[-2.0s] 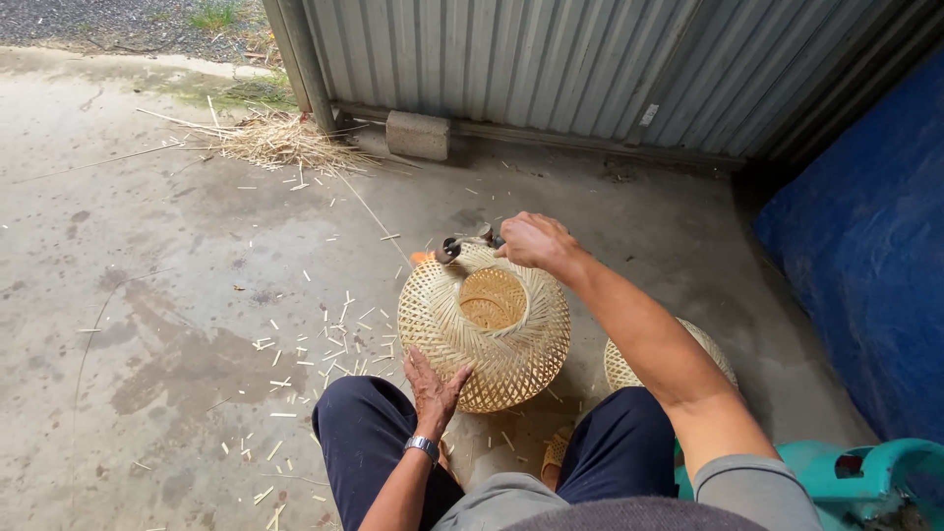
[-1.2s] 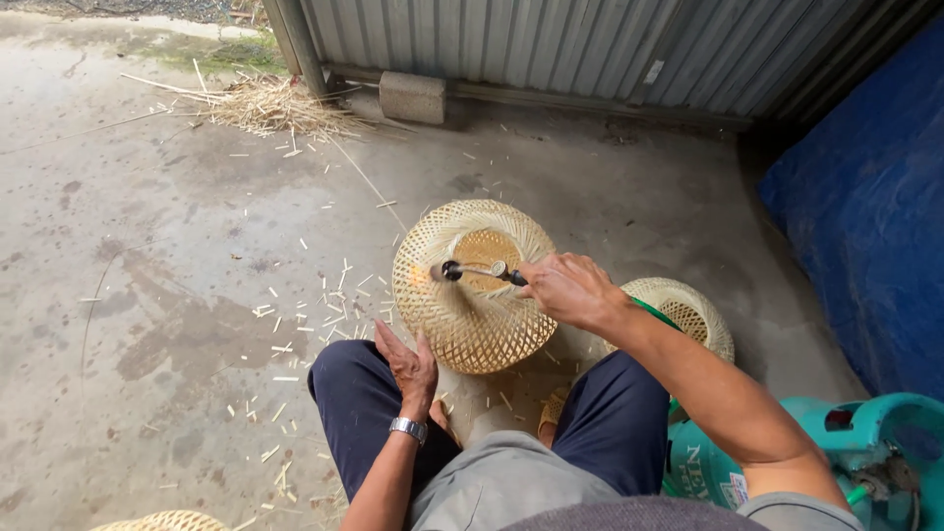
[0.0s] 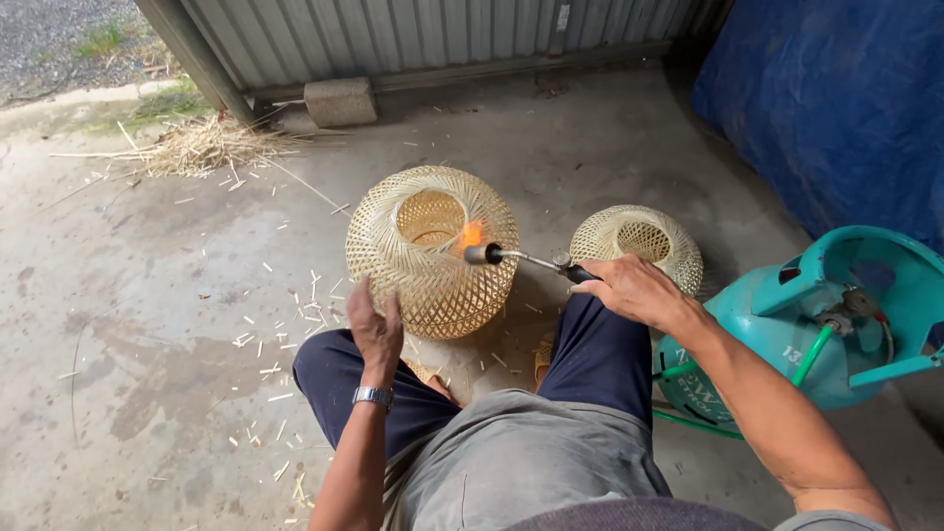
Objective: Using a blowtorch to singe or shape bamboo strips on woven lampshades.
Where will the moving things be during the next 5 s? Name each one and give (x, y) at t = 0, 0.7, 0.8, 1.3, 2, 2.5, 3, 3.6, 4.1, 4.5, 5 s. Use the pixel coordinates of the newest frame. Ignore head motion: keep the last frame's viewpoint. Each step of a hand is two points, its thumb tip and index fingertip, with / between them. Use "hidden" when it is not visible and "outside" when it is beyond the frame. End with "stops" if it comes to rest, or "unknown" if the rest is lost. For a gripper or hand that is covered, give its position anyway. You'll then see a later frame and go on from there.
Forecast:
woven bamboo lampshade: (431, 248) (426, 214) (419, 195) (392, 134) (390, 111) (414, 111) (410, 114) (410, 116) (365, 102) stops
gas blowtorch with green hose: (549, 264) (574, 187) (567, 174) (581, 75) outside outside outside (460, 8) (566, 43) (573, 12) (596, 27)
left hand: (390, 293)/(354, 278) (455, 271)/(437, 229) (441, 258)/(430, 212) (382, 198)/(388, 188) (376, 180)/(403, 155) (415, 178)/(440, 160) (407, 187)/(434, 170) (415, 181)/(439, 160) (387, 203)/(397, 128) (384, 204)/(376, 143) (375, 205)/(374, 150)
right hand: (579, 285)/(590, 273) (599, 210)/(602, 205) (599, 193)/(602, 183) (611, 93)/(613, 99) (616, 15)/outside outside outside (524, 27)/outside (609, 78)/(618, 41) (608, 46)/(627, 12) (636, 62)/(647, 32)

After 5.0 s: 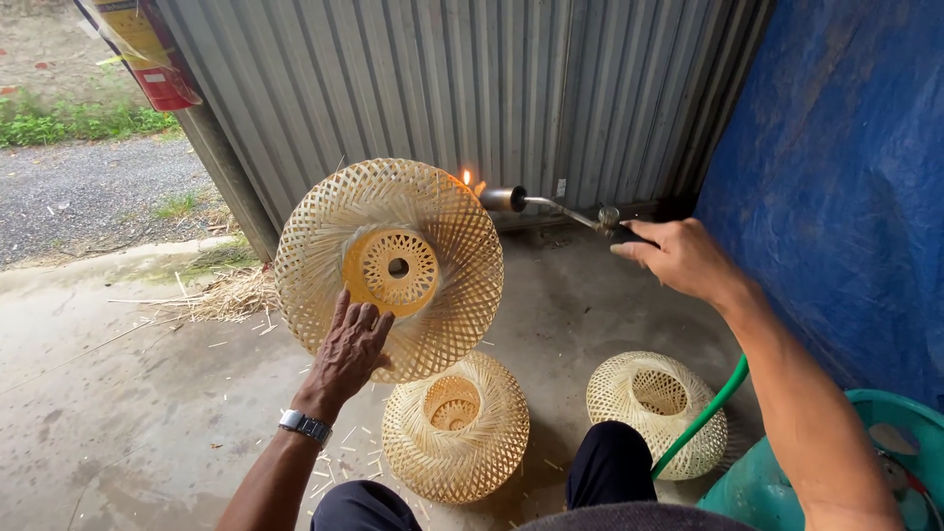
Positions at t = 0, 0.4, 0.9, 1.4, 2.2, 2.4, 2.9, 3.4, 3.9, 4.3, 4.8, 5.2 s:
woven bamboo lampshade: (389, 268) (374, 269) (357, 272) (379, 277) (391, 324) (387, 321) (383, 265) (382, 246) (391, 256) (411, 260) (418, 265) (402, 268)
gas blowtorch with green hose: (584, 220) (554, 246) (538, 267) (486, 283) (456, 304) (464, 304) (472, 300) (463, 288) (477, 290) (483, 299) (467, 301) (465, 294)
left hand: (388, 363)/(391, 314) (410, 354)/(401, 294) (409, 351)/(394, 293) (435, 355)/(421, 299) (445, 337)/(434, 304) (451, 340)/(435, 321) (422, 356)/(418, 362) (408, 349)/(407, 338) (425, 347)/(417, 350) (428, 354)/(426, 356) (432, 351)/(428, 356) (427, 352)/(418, 355)
right hand: (622, 249)/(629, 223) (593, 285)/(589, 258) (575, 310)/(574, 276) (526, 331)/(525, 290) (493, 349)/(493, 309) (497, 344)/(497, 307) (508, 305)/(515, 299) (512, 314)/(508, 297) (515, 314)/(512, 294) (515, 325)/(516, 327) (516, 319)/(516, 312) (514, 313)/(499, 286)

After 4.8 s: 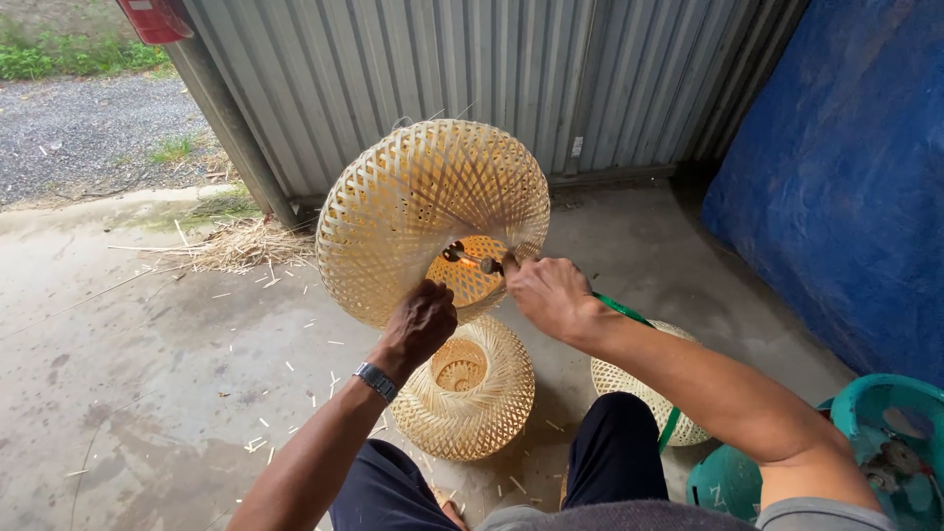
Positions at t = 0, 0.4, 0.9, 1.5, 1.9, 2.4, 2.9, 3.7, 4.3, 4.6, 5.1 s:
woven bamboo lampshade: (432, 224) (415, 226) (421, 232) (429, 243) (430, 259) (425, 267) (405, 244) (431, 231) (464, 242) (464, 243) (472, 252)
gas blowtorch with green hose: (482, 264) (482, 257) (484, 253) (470, 273) (482, 261) (499, 250) (495, 242) (478, 282) (490, 289) (495, 285) (486, 288)
left hand: (444, 314)/(440, 319) (439, 315)/(430, 317) (436, 312)/(430, 315) (435, 317)/(435, 319) (451, 319)/(443, 311) (456, 325)/(450, 319) (457, 318)/(449, 319) (405, 324)/(407, 320) (414, 323)/(405, 332) (411, 337)/(411, 339) (434, 337)/(429, 338)
right hand: (533, 285)/(533, 278) (532, 278)/(518, 250) (538, 278)/(519, 251) (515, 293)/(511, 264) (514, 302)/(516, 263) (534, 289)/(530, 256) (533, 272)/(519, 238) (519, 308)/(516, 290) (532, 309)/(525, 299) (536, 309)/(530, 290) (524, 313)/(517, 282)

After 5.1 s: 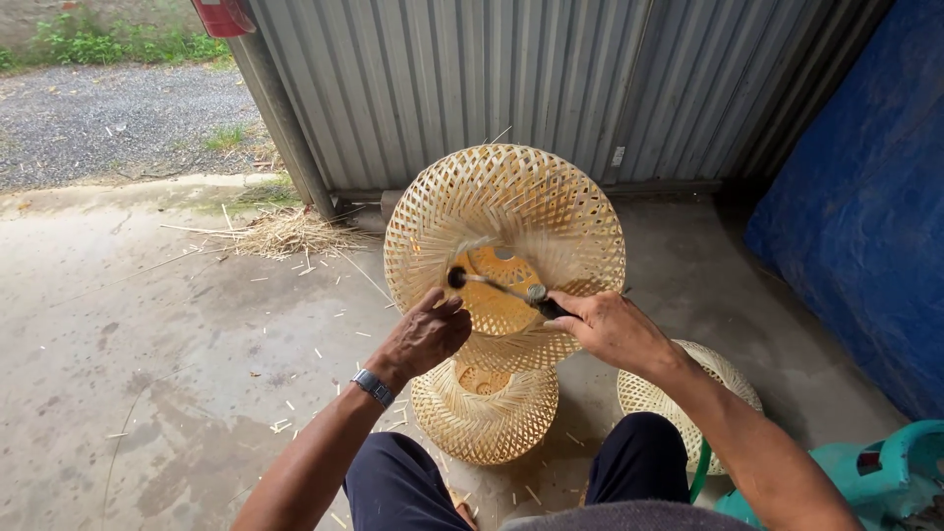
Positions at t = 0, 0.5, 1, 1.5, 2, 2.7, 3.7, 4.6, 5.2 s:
woven bamboo lampshade: (504, 255) (502, 268) (483, 284) (468, 284) (454, 318) (452, 308) (430, 284) (381, 277) (373, 256)
gas blowtorch with green hose: (516, 292) (523, 284) (527, 283) (524, 315) (523, 283) (529, 274) (537, 313) (556, 351) (558, 352)
left hand: (460, 337)/(455, 338) (474, 339)/(466, 339) (476, 343)/(470, 340) (478, 342)/(472, 337) (498, 347)/(492, 337) (506, 341)/(498, 339) (469, 345)/(471, 323) (323, 258)/(347, 239) (320, 267)/(335, 251)
right hand: (553, 321)/(548, 289) (556, 322)/(559, 286) (557, 320)/(562, 284) (557, 334)/(567, 322) (566, 310)/(556, 284) (571, 296)/(552, 266) (582, 365)/(584, 326) (585, 414)/(589, 379) (586, 404)/(589, 370)

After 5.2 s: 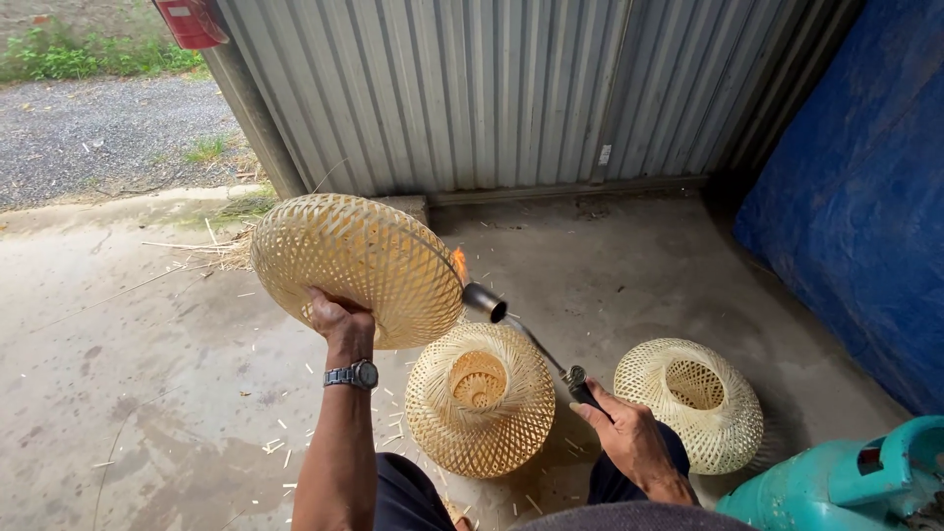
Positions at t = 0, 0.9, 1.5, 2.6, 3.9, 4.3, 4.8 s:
woven bamboo lampshade: (358, 270) (352, 250) (338, 229) (333, 284) (342, 277) (326, 254) (325, 269)
gas blowtorch with green hose: (550, 360) (549, 357) (554, 343) (534, 371) (546, 363) (547, 378) (543, 369)
left hand: (304, 285)/(319, 267) (292, 273)/(311, 256) (268, 273)/(293, 243) (277, 295)/(280, 275) (264, 289)/(288, 267) (247, 297)/(276, 263) (255, 299)/(282, 270)
right hand: (580, 412)/(582, 377) (586, 400)/(585, 367) (592, 396)/(595, 363) (571, 414)/(569, 380) (585, 407)/(584, 376) (592, 418)/(586, 386) (584, 417)/(581, 385)

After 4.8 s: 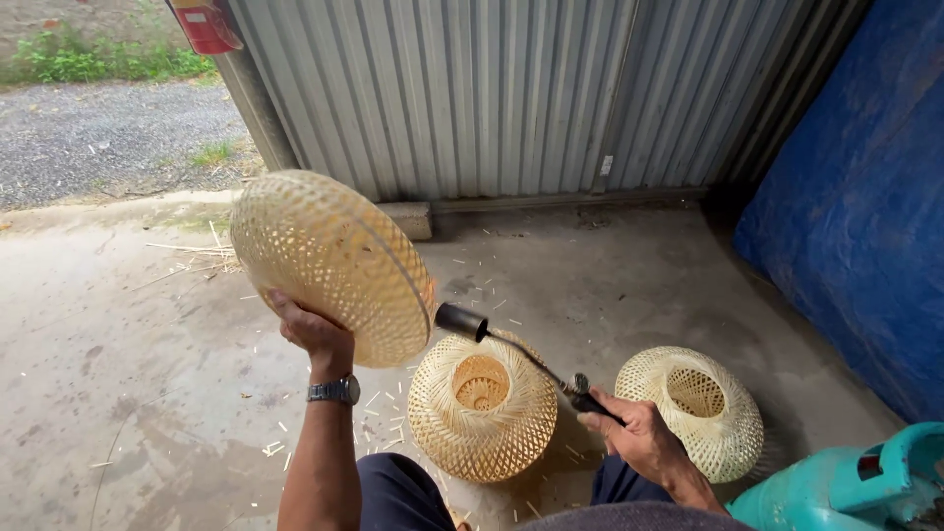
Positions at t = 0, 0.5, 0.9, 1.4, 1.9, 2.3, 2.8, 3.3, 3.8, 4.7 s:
woven bamboo lampshade: (333, 267) (330, 256) (348, 256) (350, 256) (352, 265) (334, 275) (352, 293) (350, 283) (347, 281) (360, 291)
gas blowtorch with green hose: (546, 372) (556, 363) (553, 372) (551, 357) (550, 357) (539, 360) (534, 344) (538, 340) (535, 349) (583, 291)
left hand: (265, 294)/(292, 267) (261, 306)/(279, 280) (254, 293)/(296, 268) (271, 294)/(318, 281) (277, 297)/(321, 285) (308, 315)/(329, 305) (300, 305)/(324, 298) (301, 313)/(325, 307) (341, 308)/(344, 316) (397, 353)/(377, 338)
right hand: (586, 420)/(582, 389) (593, 410)/(591, 378) (597, 416)/(590, 385) (590, 413)/(588, 379) (591, 409)/(587, 368) (578, 411)/(576, 375) (572, 402)/(574, 365) (578, 393)/(577, 357) (581, 396)/(579, 358) (628, 338)/(623, 305)

